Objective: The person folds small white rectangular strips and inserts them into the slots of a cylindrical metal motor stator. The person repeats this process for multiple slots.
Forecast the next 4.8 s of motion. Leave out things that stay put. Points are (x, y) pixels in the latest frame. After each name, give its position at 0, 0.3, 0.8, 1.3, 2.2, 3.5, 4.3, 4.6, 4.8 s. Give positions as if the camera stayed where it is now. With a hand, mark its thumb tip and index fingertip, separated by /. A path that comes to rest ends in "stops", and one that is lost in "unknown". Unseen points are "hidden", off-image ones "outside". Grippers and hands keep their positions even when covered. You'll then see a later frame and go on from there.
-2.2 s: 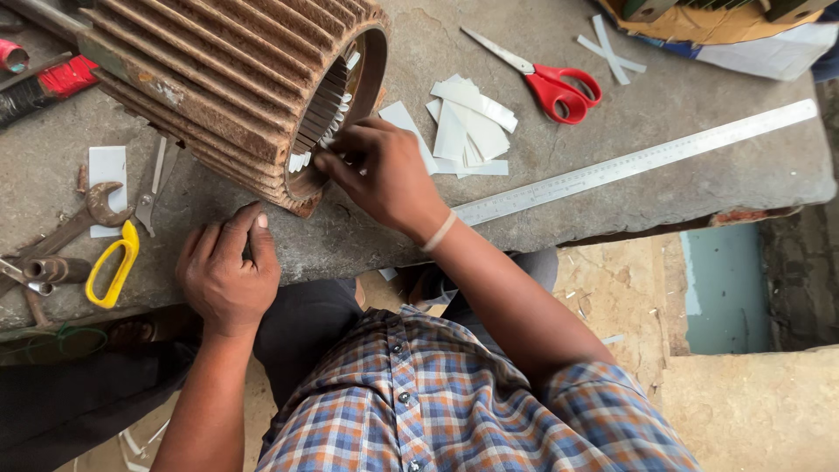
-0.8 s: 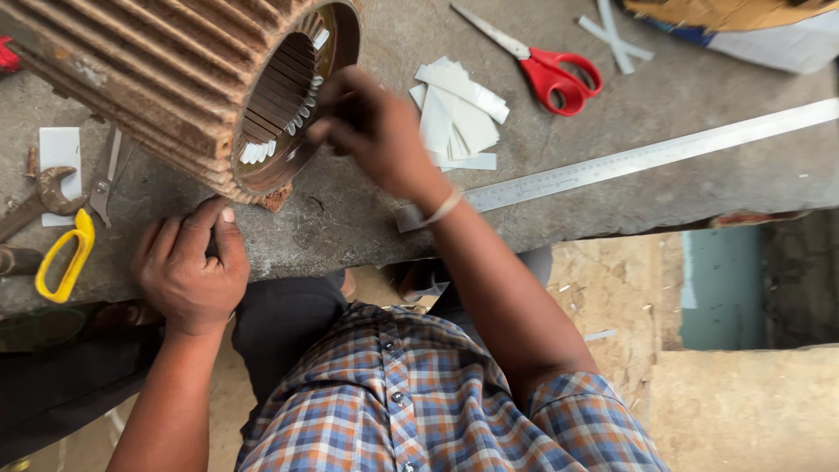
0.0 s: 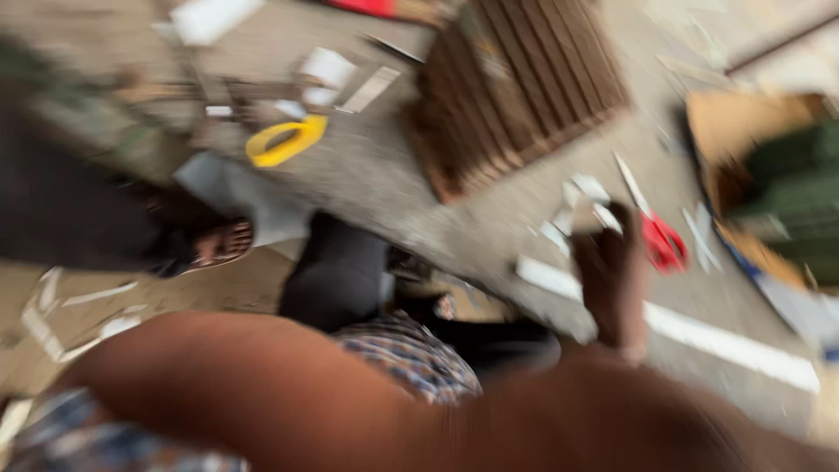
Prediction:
wide white paper strip: hidden (513, 239) (155, 355) (158, 326) (360, 356) (360, 347) hidden hidden hidden
left hand: outside (500, 242)/(507, 217) (442, 203)/(444, 191) (481, 242)/(485, 232) (492, 310)/(494, 300) (480, 299)/(484, 302) (453, 295)/(458, 291) (446, 265)/(451, 259) (455, 287)/(463, 279)
right hand: (583, 245)/(601, 212) (501, 198)/(507, 175) (434, 159)/(432, 145) (465, 193)/(460, 185) (504, 311)/(501, 308) (508, 313)/(494, 310) (491, 310)/(477, 313) (485, 312)/(493, 300) (548, 307)/(564, 290)

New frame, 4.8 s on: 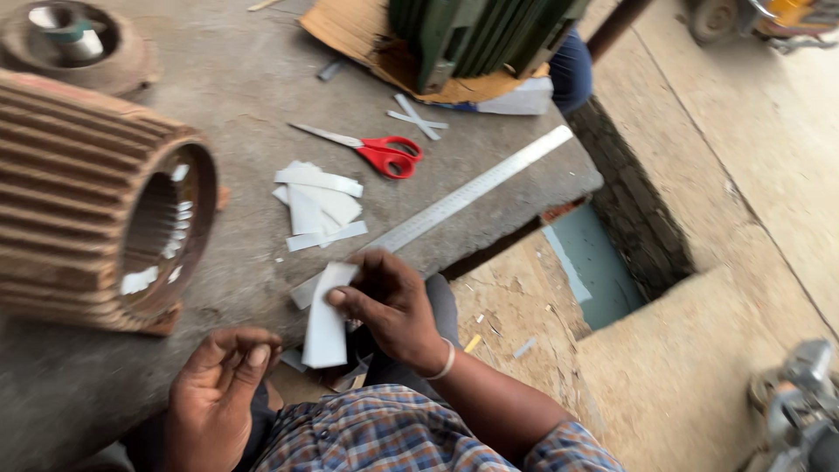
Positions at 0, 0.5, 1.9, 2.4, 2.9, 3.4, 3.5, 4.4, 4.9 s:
left hand: (267, 354)/(268, 338) (291, 344)/(283, 323) (299, 353)/(294, 339) (293, 356)/(298, 346) (288, 353)/(297, 349) (293, 353)/(299, 349) (284, 349)/(289, 341) (264, 334)/(267, 327) (324, 355)/(301, 319)
right hand: (334, 297)/(337, 269) (307, 333)/(306, 329) (317, 336)/(317, 335) (313, 344)/(313, 346) (314, 348)/(309, 356) (314, 336)/(309, 339) (316, 342)/(310, 345) (324, 303)/(309, 265) (348, 248)/(344, 238)

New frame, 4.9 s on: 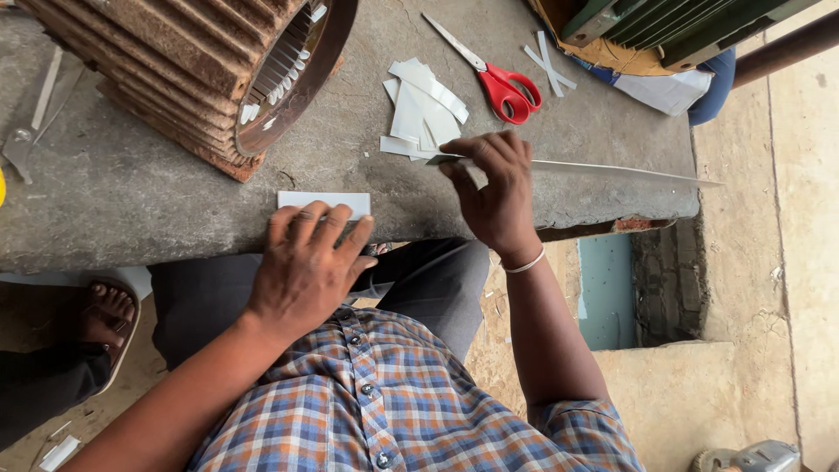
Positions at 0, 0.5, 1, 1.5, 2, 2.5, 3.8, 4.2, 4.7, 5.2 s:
left hand: (372, 265)/(364, 221) (356, 238)/(373, 211) (354, 236)/(367, 210) (340, 248)/(343, 238) (350, 260)/(344, 217) (327, 245)/(347, 219) (349, 255)/(341, 243) (321, 242)/(314, 202) (292, 239)/(296, 206) (243, 230)/(232, 184)
right hand: (439, 170)/(441, 158) (384, 204)/(373, 185) (378, 185)/(366, 165) (397, 215)/(386, 197) (392, 189)/(384, 171) (355, 199)/(340, 180) (361, 243)/(351, 249) (328, 259)/(315, 224) (302, 257)/(311, 204) (285, 214)/(283, 176)

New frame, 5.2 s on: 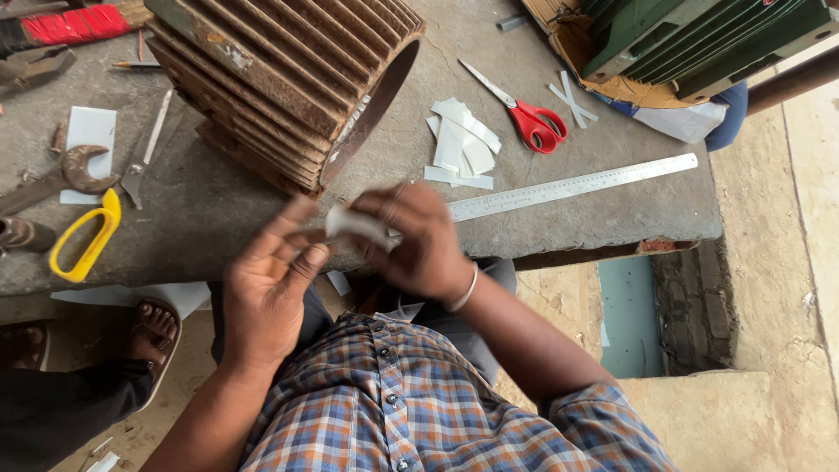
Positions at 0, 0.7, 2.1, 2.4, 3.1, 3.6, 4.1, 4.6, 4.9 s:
left hand: (317, 252)/(307, 212) (282, 206)/(257, 175) (268, 210)/(261, 195) (268, 212)/(262, 197) stops
right hand: (353, 238)/(354, 205) (385, 90)/(387, 75) (392, 117)/(391, 96) (382, 110)/(383, 88) (371, 103)/(375, 82) (380, 93)/(397, 73) (377, 84)/(392, 78) (373, 86)/(387, 83) (421, 78)/(430, 69)

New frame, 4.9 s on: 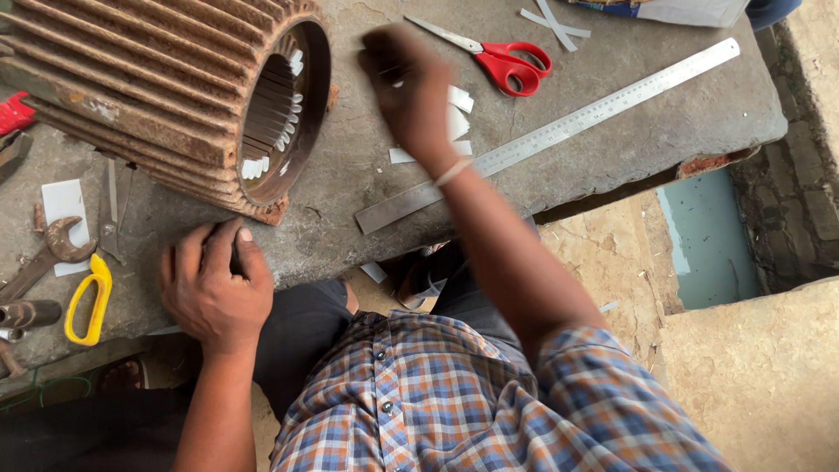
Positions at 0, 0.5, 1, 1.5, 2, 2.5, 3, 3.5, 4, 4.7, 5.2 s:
left hand: (241, 231)/(238, 226) (246, 228)/(237, 221) (353, 258)/(347, 230) (370, 269)/(369, 250) (381, 276)/(377, 260) (377, 272)/(371, 262) (381, 272)/(378, 260) (381, 266)/(385, 262) (382, 267)/(379, 264) (397, 269)/(393, 270) (382, 247)/(384, 247)
right hand: (355, 53)/(361, 40) (429, 73)/(430, 57) (377, 271)/(362, 234) (390, 268)/(388, 248) (395, 275)/(399, 267) (394, 270)/(388, 256) (396, 266)/(395, 262) (398, 263)/(395, 260) (397, 270)/(394, 266) (401, 265)/(405, 263) (431, 224)/(431, 207)

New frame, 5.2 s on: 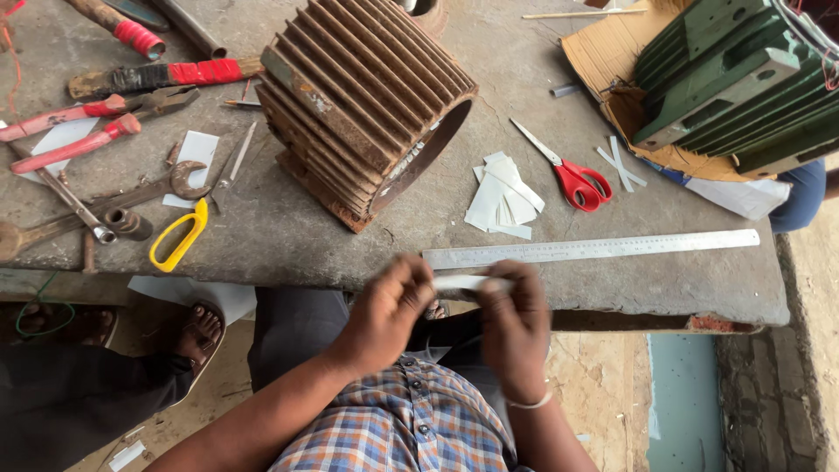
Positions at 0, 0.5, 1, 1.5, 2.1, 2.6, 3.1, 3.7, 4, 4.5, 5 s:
left hand: (436, 291)/(435, 293) (439, 298)/(443, 284) (443, 310)/(445, 296) (446, 309)/(443, 299) (446, 305)/(446, 295) (437, 336)/(434, 335) (397, 273)/(400, 263) (425, 307)/(436, 276) (423, 301)/(436, 277) (412, 297)/(420, 268) (437, 307)/(448, 303)
right hand: (484, 288)/(488, 273) (457, 310)/(461, 296) (454, 311)/(457, 306) (459, 312)/(458, 301) (460, 303)/(457, 296) (446, 331)/(443, 329) (442, 275)/(443, 236) (456, 267)/(450, 247) (449, 266)/(442, 245) (450, 272)/(443, 252) (484, 253)/(481, 242)

